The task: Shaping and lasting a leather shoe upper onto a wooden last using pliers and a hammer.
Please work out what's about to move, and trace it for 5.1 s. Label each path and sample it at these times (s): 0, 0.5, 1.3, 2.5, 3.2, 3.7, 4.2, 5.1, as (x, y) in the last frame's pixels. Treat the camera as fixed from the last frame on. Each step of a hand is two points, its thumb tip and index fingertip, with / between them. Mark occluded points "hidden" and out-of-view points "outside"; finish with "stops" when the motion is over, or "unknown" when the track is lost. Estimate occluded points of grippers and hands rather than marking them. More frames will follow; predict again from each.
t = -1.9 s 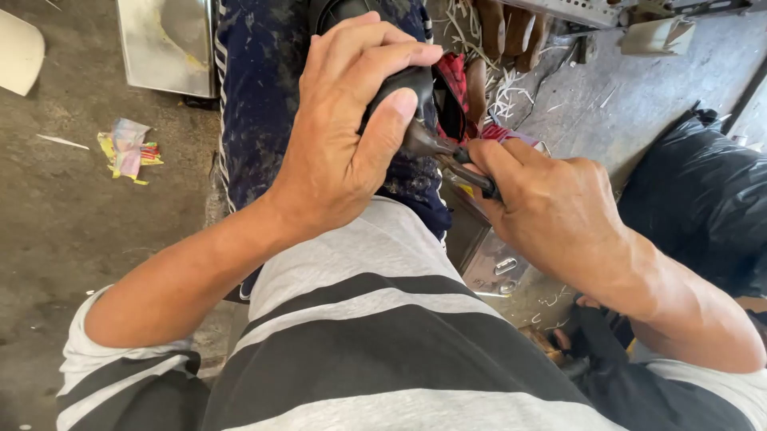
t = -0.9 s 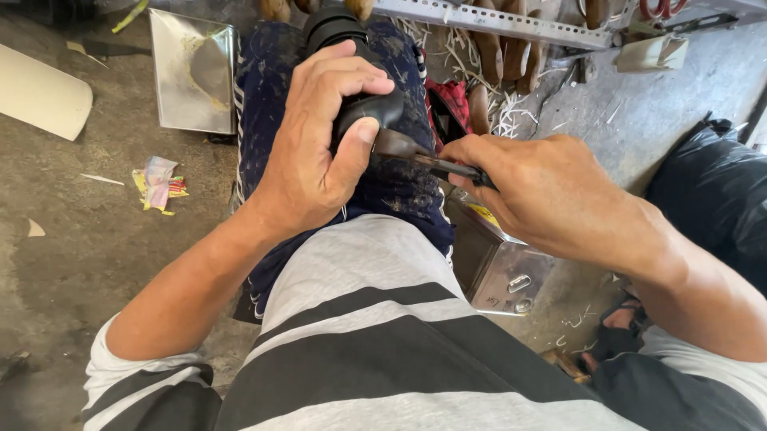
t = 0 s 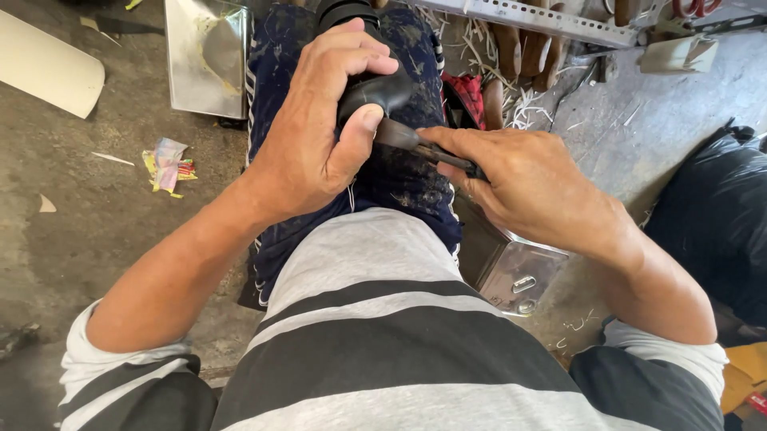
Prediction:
black leather shoe on wooden last: (369, 84) (365, 55) (383, 100) (354, 85) (369, 53) (405, 32) (390, 47) (390, 52)
metal lasting pliers: (422, 146) (402, 124) (429, 175) (375, 161) (422, 197) stops
cobbler's hammer with wooden handle: hidden hidden hidden hidden outside (642, 50) (547, 83) (569, 48)
left hand: (371, 109)/(386, 67) (345, 84)/(365, 42) (387, 120)/(394, 83) (348, 119)/(373, 76) (400, 75)/outside (439, 63)/outside (437, 68)/outside (423, 73)/outside
right hand: (440, 170)/(423, 131) (426, 149)/(409, 120) (445, 181)/(455, 173) (376, 175)/(365, 182) outside (592, 74)/(583, 86) (507, 114)/(511, 80) (520, 74)/(505, 99)

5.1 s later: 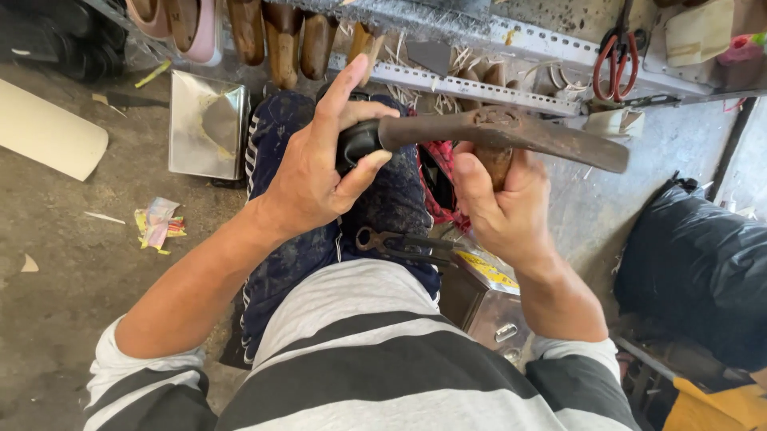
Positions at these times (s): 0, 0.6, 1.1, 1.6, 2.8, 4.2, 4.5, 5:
black leather shoe on wooden last: (360, 139) (330, 190) (306, 190) (292, 189) (289, 188) (340, 166) (337, 161) (317, 162)
cobbler's hammer with wooden handle: (497, 134) (467, 253) (395, 207) (382, 209) (358, 192) (416, 236) stops
left hand: (387, 153)/(357, 67) (301, 169)/(271, 132) (304, 183)/(265, 138) (299, 185)/(261, 139) (293, 186)/(252, 136) (293, 144)/(267, 112) (303, 139)/(276, 106) (294, 142)/(270, 106)
right hand: (462, 153)/(455, 169) (444, 254)/(446, 250) (360, 236)/(354, 203) (330, 226)/(354, 228) (308, 208)/(341, 215) outside outside outside

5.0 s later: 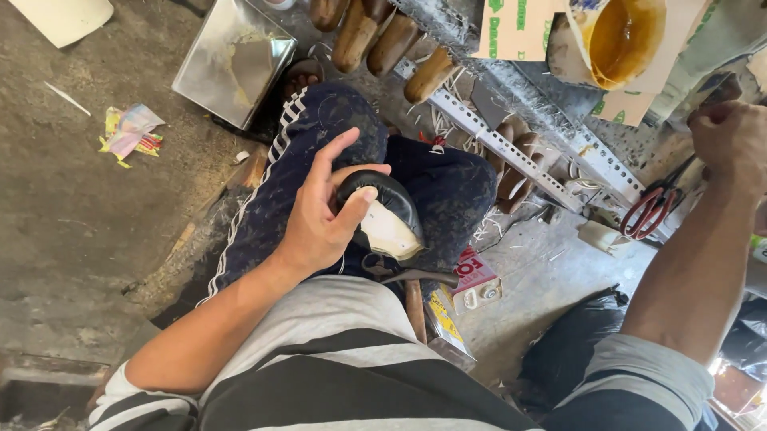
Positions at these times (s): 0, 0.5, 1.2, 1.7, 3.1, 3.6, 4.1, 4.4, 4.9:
black leather shoe on wooden last: (381, 218) (380, 210) (385, 202) (378, 205) (368, 216) (367, 220) (362, 219) (362, 227) (362, 227)
cobbler's hammer with wooden handle: (413, 287) (413, 287) (413, 287) (413, 287) (424, 286) (569, 291) (507, 228) (428, 204) (420, 205)
left hand: (370, 190)/(357, 134) (371, 190)/(359, 132) (390, 195)/(377, 130) (388, 191)/(372, 126) (375, 198)/(366, 137) (375, 200)/(364, 138) (373, 200)/(358, 137) (372, 199)/(357, 133) (368, 200)/(347, 129)
right hand: (704, 118)/(692, 118) (751, 113)/(740, 111) (409, 183)/(404, 162) (379, 173)/(382, 166) (418, 313)/(431, 307) (545, 393)/(512, 298) (466, 271)/(471, 231) (409, 253)/(422, 243) (394, 248)/(410, 223)

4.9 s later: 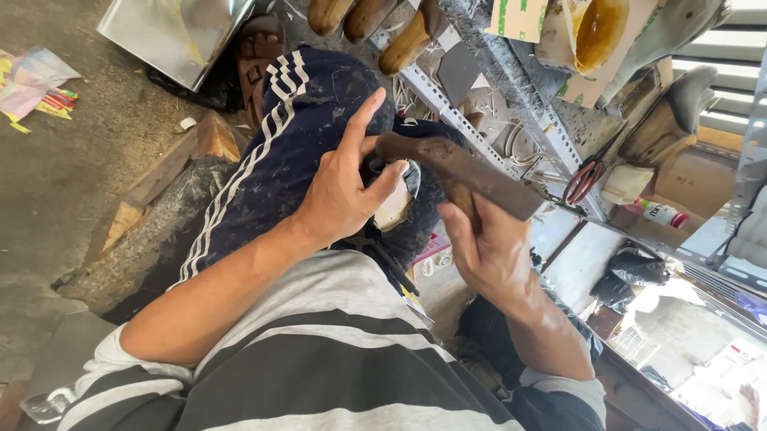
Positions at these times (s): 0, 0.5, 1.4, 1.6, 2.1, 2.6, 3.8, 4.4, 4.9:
black leather shoe on wooden last: (394, 194) (390, 194) (389, 188) (395, 193) (423, 237) (435, 255) (430, 237) (458, 243) (442, 204)
cobbler's hammer with wooden handle: (453, 171) (447, 182) (597, 268) (465, 192) (550, 250) (502, 300) (488, 267) (404, 262) (404, 262)
left hand: (405, 166)/(378, 92) (398, 164)/(372, 88) (397, 180)/(397, 131) (392, 175)/(398, 126) (412, 274)/(469, 200) (430, 274)/(455, 205) (433, 256)/(452, 180) (470, 235)/(493, 147) (460, 188)/(465, 110)
right hand: (445, 211)/(443, 188) (442, 221)/(448, 208) (542, 261)/(531, 235) (438, 205)/(440, 199) (516, 246)/(526, 233) (485, 308)/(495, 284) (481, 274)/(461, 298) (458, 239)/(455, 248) (621, 113)/(620, 116)

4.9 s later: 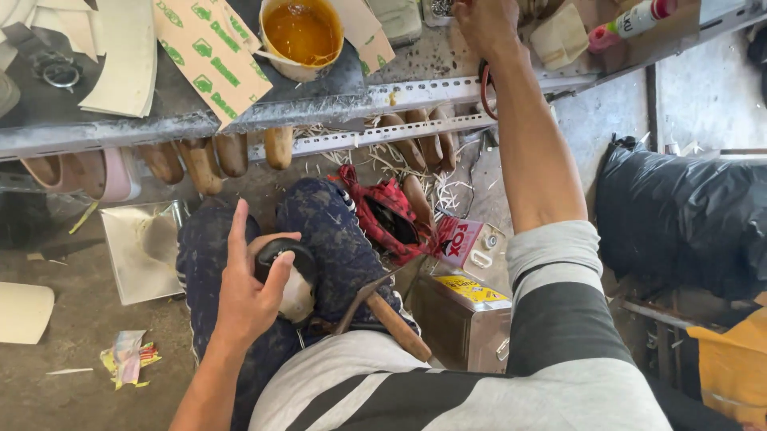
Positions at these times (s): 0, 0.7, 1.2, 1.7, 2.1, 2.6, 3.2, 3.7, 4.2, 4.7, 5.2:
black leather shoe on wooden last: (289, 275) (281, 260) (273, 262) (261, 260) (260, 257) (264, 271) (267, 283) (266, 292) (269, 282) (258, 286) (230, 336)
cobbler's hammer with wooden handle: (378, 306) (378, 306) (378, 306) (378, 306) (378, 306) (378, 306) (399, 268) (339, 242) (349, 239) (359, 274) (406, 260)
left hand: (287, 254)/(242, 201) (281, 246)/(236, 195) (281, 251)/(240, 201) (280, 256)/(233, 205) (279, 252)/(231, 203) (270, 252)/(275, 223) (264, 258)/(252, 217) (268, 265)/(237, 217) (273, 262)/(233, 213) (272, 280)/(218, 219) (267, 352)/(179, 305)

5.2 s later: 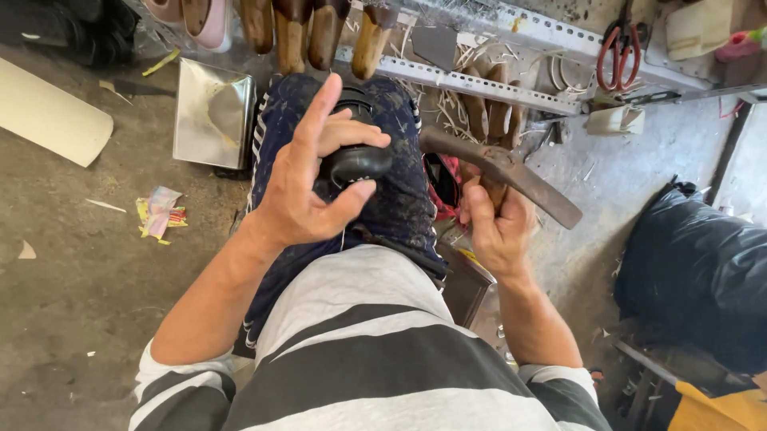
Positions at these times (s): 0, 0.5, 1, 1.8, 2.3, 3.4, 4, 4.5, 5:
black leather shoe on wooden last: (355, 150) (357, 146) (348, 135) (310, 123) (335, 156) (288, 147) (317, 193) (388, 175) (401, 149)
metal lasting pliers: (401, 250) (401, 250) (401, 250) (401, 250) (401, 250) (401, 250) (402, 250) (455, 216) (448, 180)
cobbler's hammer with wooden handle: (500, 171) (472, 216) (467, 172) (482, 121) (432, 76) (572, 7) (594, 55) stops
left hand: (370, 188)/(334, 90) (380, 167)/(341, 81) (370, 156)/(327, 67) (311, 146)/(250, 53) (341, 96)/(350, 75) (211, 141)/(315, 80) (281, 216)/(349, 149) (402, 193)/(395, 148) (406, 165)/(406, 118)
right hand: (478, 184)/(467, 177) (447, 203)/(449, 184) (443, 183)/(446, 159) (419, 164)/(415, 167) (424, 131)/(419, 143) (550, 32)/(572, 6) (425, 260)/(430, 253) (451, 217)/(433, 206) (452, 202)/(450, 172)

